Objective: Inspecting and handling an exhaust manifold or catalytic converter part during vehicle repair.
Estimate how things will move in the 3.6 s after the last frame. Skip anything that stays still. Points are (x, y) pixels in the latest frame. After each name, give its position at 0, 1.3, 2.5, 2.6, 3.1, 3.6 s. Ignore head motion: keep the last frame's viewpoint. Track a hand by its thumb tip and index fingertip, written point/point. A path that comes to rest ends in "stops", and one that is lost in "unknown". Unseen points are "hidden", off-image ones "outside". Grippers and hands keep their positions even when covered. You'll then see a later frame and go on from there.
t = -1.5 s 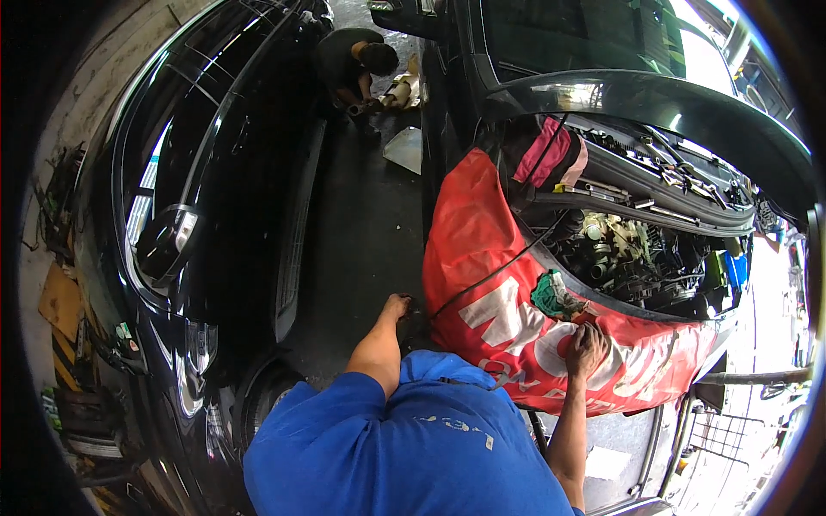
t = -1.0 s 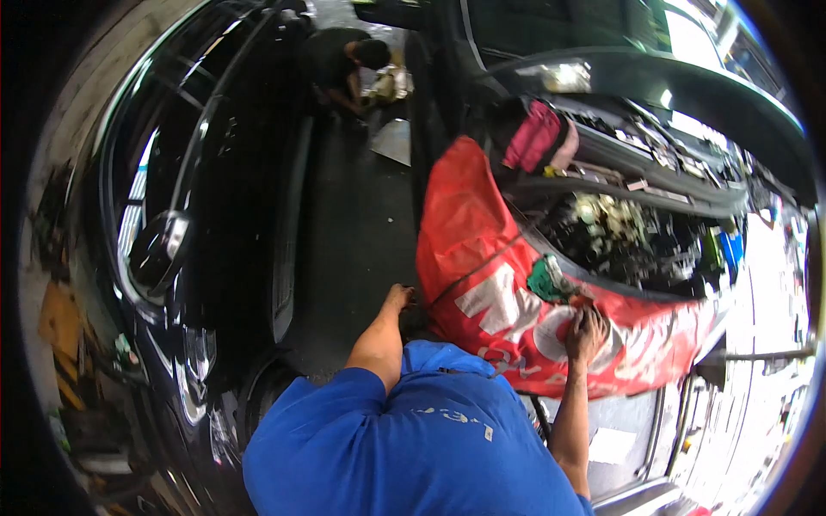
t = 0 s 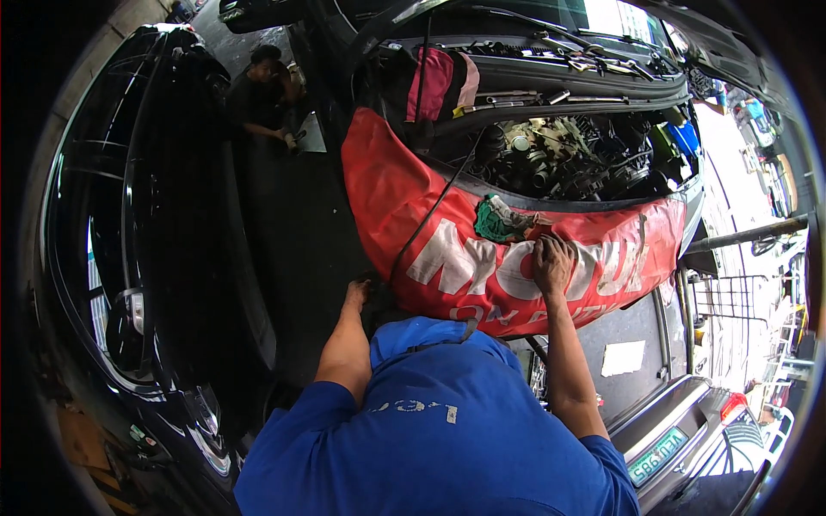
left hand: (369, 279)/(371, 275) (469, 233)/(473, 219) (473, 244)/(474, 234) (474, 244)/(475, 234) (465, 241)/(464, 234) (459, 231)/(454, 221)
right hand: (539, 243)/(543, 237) (517, 230)/(527, 224) (530, 239)/(535, 237) (530, 239)/(537, 235) (517, 378)/(526, 368) (555, 439)/(549, 436)

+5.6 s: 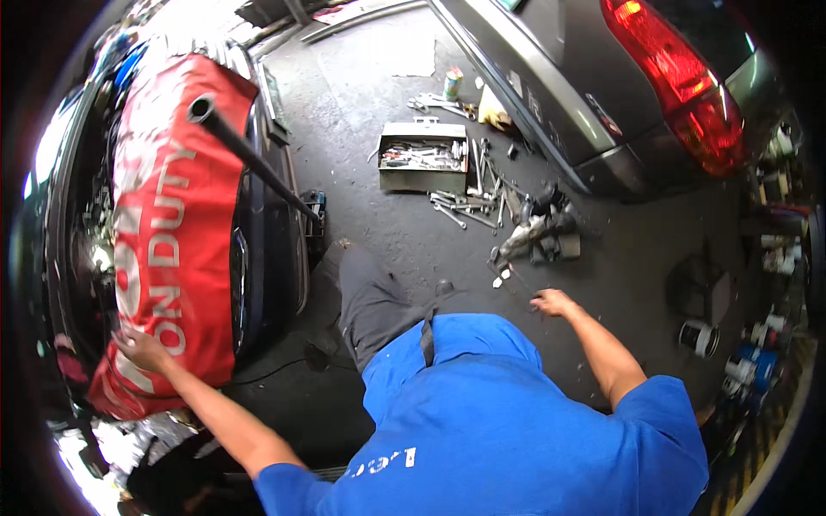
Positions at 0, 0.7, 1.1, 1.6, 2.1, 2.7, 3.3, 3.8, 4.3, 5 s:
rusty catalytic converter: (501, 121) (501, 121) (501, 121) (501, 121) (485, 96) (468, 121) (450, 155) (422, 192) (418, 244) (358, 313)
left hand: (103, 343)/(95, 346) (406, 175)/(401, 174) (460, 193)/(456, 193) (437, 165)/(434, 166) (437, 170)/(433, 172) (442, 187)/(440, 193) (410, 177)/(433, 187) (375, 208)/(403, 192) (390, 254)/(400, 215) (348, 358)/(344, 313)
right hand: (516, 289)/(519, 283) (491, 189)/(490, 192) (470, 144)/(474, 146) (487, 108)/(501, 116) (484, 105)/(491, 109) (478, 121)/(472, 132) (465, 170)/(461, 189) (480, 213)/(475, 216) (392, 189)/(381, 230) (414, 335)/(345, 327)

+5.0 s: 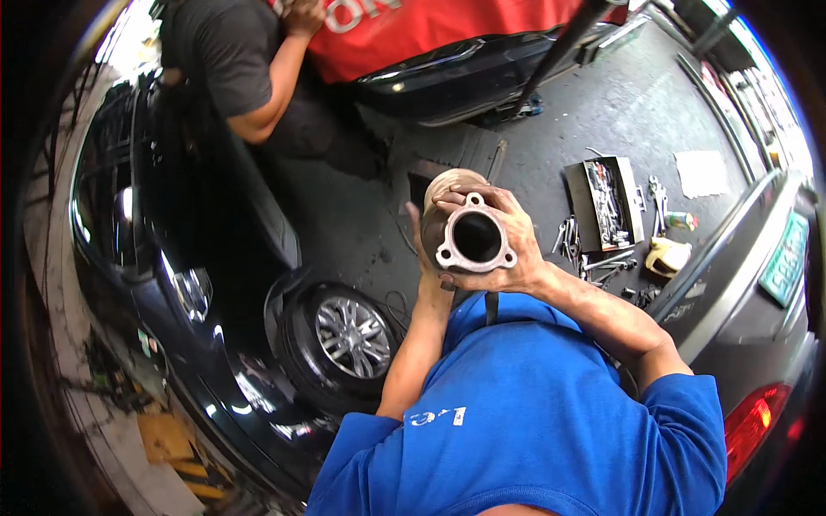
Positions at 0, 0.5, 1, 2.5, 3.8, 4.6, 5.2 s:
rusty catalytic converter: (461, 217) (419, 265) (382, 304) (445, 252) (427, 271) (408, 288) (404, 286)
left hand: (409, 210)/(450, 197) (403, 248)/(412, 235) (405, 307)/(382, 288) (410, 242)/(432, 233) (387, 264)/(408, 251) (371, 280)/(393, 265) (360, 280)/(380, 261)
right hand: (451, 272)/(447, 210) (443, 322)/(394, 261) (415, 356)/(367, 302) (441, 308)/(420, 249) (420, 330)/(389, 290) (399, 330)/(369, 274) (391, 338)/(372, 276)

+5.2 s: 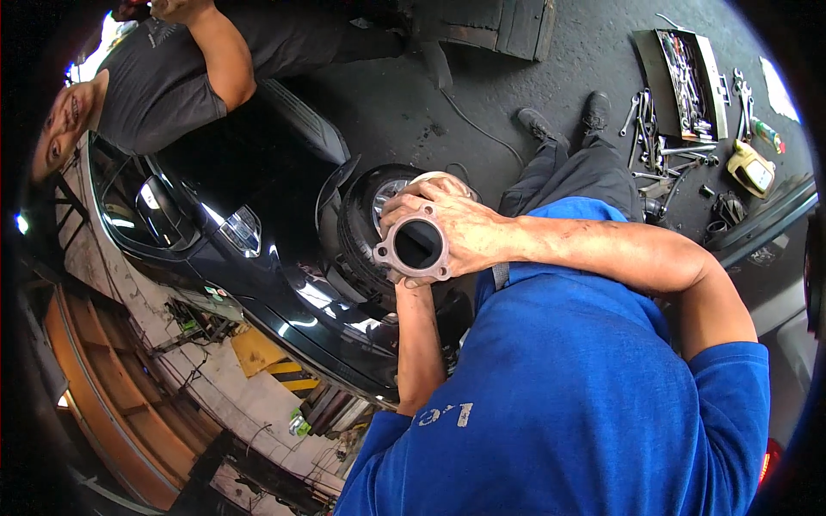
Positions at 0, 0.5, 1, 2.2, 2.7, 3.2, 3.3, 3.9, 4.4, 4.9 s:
rusty catalytic converter: (423, 228) (420, 231) (437, 189) (417, 219) (417, 210) (419, 205) (416, 206) (404, 234) (401, 242) (408, 238)
left hand: (380, 212)/(403, 182) (374, 226)/(394, 193) (420, 206)/(438, 171) (388, 237)/(400, 200) (395, 224)/(403, 190) (392, 214)/(405, 183) (396, 209)/(408, 181) (419, 243)/(394, 211) (431, 238)/(423, 209) (441, 227)/(451, 201)
right hand: (418, 284)/(388, 216) (419, 283)/(383, 235) (448, 256)/(395, 235) (488, 258)/(440, 234) (477, 254)/(438, 232) (476, 245)/(443, 201) (472, 240)/(441, 200) (444, 267)/(380, 213) (431, 291)/(377, 247) (436, 277)/(369, 248)

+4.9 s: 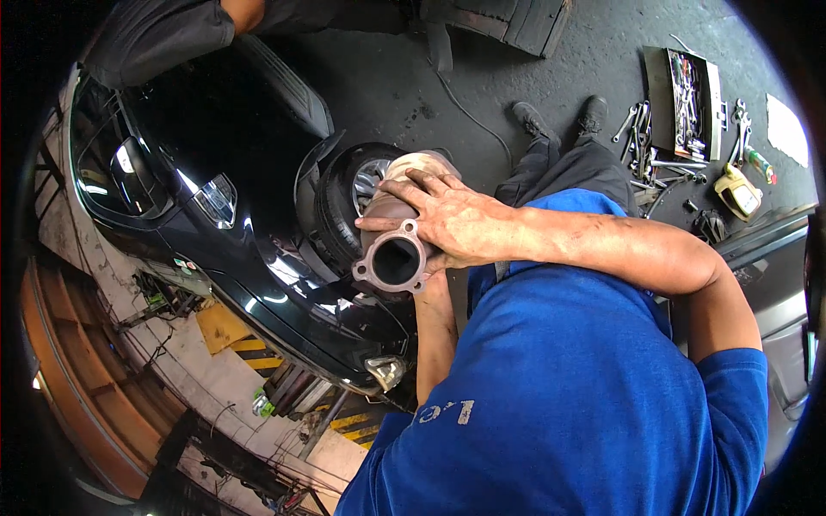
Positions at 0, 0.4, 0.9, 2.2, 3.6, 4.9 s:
rusty catalytic converter: (404, 219) (389, 217) (377, 241) (280, 125) (255, 90) hidden
left hand: (440, 211)/(449, 186) (416, 172)/(440, 146) (396, 139)/(438, 115) outside (292, 93)/(298, 63) unknown
right hand: (430, 263)/(364, 227) (416, 268)/(361, 276) (532, 138)/(554, 135) unknown

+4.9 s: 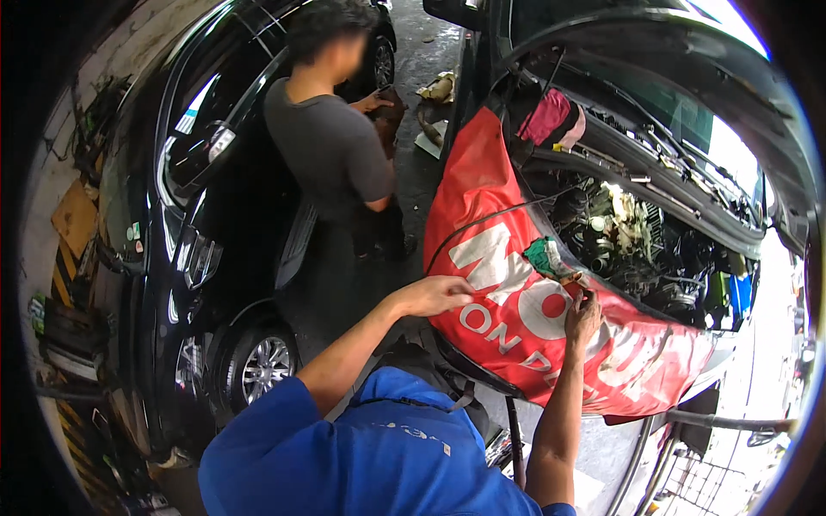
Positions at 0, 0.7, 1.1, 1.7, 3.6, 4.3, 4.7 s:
left hand: (472, 297)/(473, 290) (703, 324)/(711, 320) (624, 363)/(630, 352) (514, 273)/(519, 265) (594, 189)/(590, 176) (581, 220)/(581, 213) (585, 217)/(583, 213)
right hand: (578, 293)/(584, 294) (557, 271)/(566, 262) (587, 294)/(598, 287) (574, 298)/(583, 297) (635, 257)/(637, 257) stops

